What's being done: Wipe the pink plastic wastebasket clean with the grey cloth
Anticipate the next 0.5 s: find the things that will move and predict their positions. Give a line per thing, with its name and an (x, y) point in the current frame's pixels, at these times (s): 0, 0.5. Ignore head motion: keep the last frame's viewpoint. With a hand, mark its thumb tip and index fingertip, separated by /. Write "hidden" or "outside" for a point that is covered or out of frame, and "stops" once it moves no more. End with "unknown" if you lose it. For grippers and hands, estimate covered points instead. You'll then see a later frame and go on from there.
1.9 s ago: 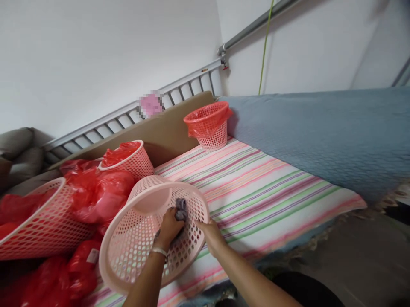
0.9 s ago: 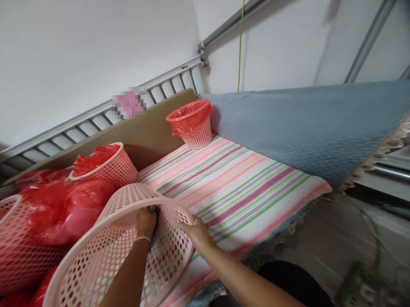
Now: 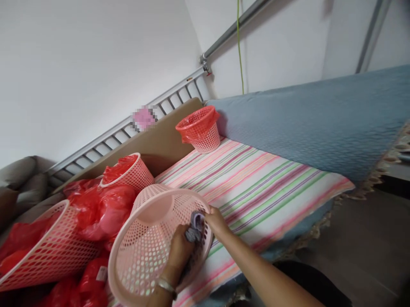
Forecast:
unlined pink plastic wastebasket: (159, 240) (149, 234)
grey cloth: (195, 228) (170, 210)
left hand: (190, 235)/(193, 229) (170, 212)/(168, 210)
right hand: (199, 214)/(196, 210) (193, 229)/(188, 223)

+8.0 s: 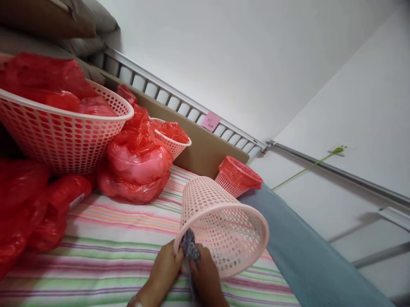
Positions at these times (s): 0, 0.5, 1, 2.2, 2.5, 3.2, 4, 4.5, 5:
grey cloth: (190, 249) (189, 242) (188, 236) (189, 238) (189, 238) (186, 244) (182, 250) (189, 239) (193, 233)
left hand: (182, 245)/(188, 248) (171, 229)/(173, 233) (178, 241)/(181, 247) (178, 254)/(182, 253) (180, 254)/(184, 254) (171, 241)/(176, 241) (173, 244)/(178, 246) (174, 240)/(177, 239) (177, 254)/(183, 254)
right hand: (195, 258)/(192, 247) (189, 201)/(187, 200) (188, 222)/(189, 216) (187, 208)/(184, 210) (188, 232)/(189, 224) (187, 205)/(186, 205) (186, 260)/(185, 246) (188, 216)/(188, 213) (187, 207)/(187, 206)

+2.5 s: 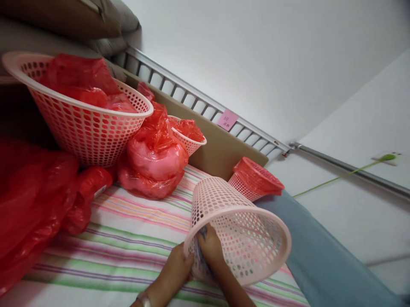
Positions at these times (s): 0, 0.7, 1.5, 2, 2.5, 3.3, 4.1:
grey cloth: (202, 239) (198, 244) (195, 250) (201, 239) (205, 233) (201, 248) hidden
left hand: (194, 254)/(197, 254) (186, 240)/(190, 241) (186, 243)/(191, 245) (188, 239)/(191, 239) (191, 254)/(197, 254) (192, 254)/(198, 252) (188, 249)/(192, 254)
right hand: (201, 232)/(202, 224) (200, 205)/(199, 205) (198, 260)/(198, 246) (201, 216)/(201, 213) (200, 207)/(200, 206) (203, 239)/(202, 233) unknown

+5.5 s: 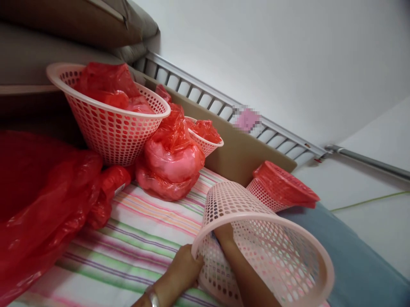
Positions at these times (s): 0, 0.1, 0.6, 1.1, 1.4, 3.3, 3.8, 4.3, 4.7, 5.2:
unlined pink plastic wastebasket: (256, 244) (254, 246) (255, 250) (259, 243) (259, 246) (261, 252) (262, 247) (261, 245) (266, 255) (266, 251)
grey cloth: hidden (213, 245) (208, 255) (214, 246) (217, 241) (215, 259) (215, 259) (215, 259) (215, 259) (226, 254)
left hand: (200, 255)/(204, 259) (200, 256)/(205, 260) (199, 255)/(203, 261) (201, 252)/(206, 252) (204, 264)/(210, 265) (210, 265)/(215, 266) (208, 260)/(214, 259) (210, 263)/(214, 264) (209, 261)/(215, 263) (203, 256)/(208, 259)
right hand: (212, 212)/(213, 210) (213, 223)/(214, 220) (214, 264)/(213, 248) unknown

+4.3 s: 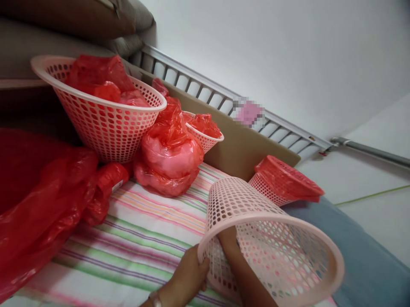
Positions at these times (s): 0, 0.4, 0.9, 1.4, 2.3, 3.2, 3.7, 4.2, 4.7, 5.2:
unlined pink plastic wastebasket: (263, 241) (268, 252) (268, 248) (263, 243) (259, 249) (255, 248) (261, 249) (264, 247) (264, 254) (264, 245)
grey cloth: (216, 255) (216, 255) (227, 250) (238, 245) (219, 238) (208, 257) (217, 242) (221, 233) (213, 269) (215, 236)
left hand: (210, 259)/(214, 260) (209, 257)/(215, 259) (203, 252)/(208, 255) (202, 253)/(210, 250) (200, 248)/(206, 246) (198, 244)/(203, 243) (202, 247)/(207, 246) (202, 244)/(207, 247) stops
right hand: (215, 213)/(217, 211) (219, 258)/(218, 247) (217, 212)/(219, 209) (218, 213)/(217, 210) (236, 227)/(239, 222) (214, 250)/(211, 234) (220, 225)/(221, 218) (219, 217)/(219, 211) (216, 267)/(213, 249) (217, 217)/(217, 214)

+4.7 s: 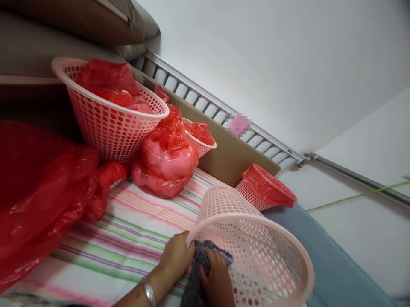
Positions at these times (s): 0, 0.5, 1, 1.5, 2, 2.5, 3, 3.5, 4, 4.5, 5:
grey cloth: (201, 264) (205, 235) (204, 250) (204, 266) (205, 236) (205, 235) (200, 265) (207, 231) (203, 255) (214, 246) hidden
left hand: (194, 239)/(196, 243) (192, 239)/(196, 242) (192, 241)/(195, 244) (193, 241)/(196, 244) (192, 240)/(195, 242) (191, 236)/(194, 240) (189, 234)/(191, 237) (189, 246)/(193, 240) (194, 251)/(201, 254) (196, 251)/(201, 253) (192, 250)/(196, 253)
right hand: (204, 263)/(202, 246) (207, 218)/(207, 215) unknown

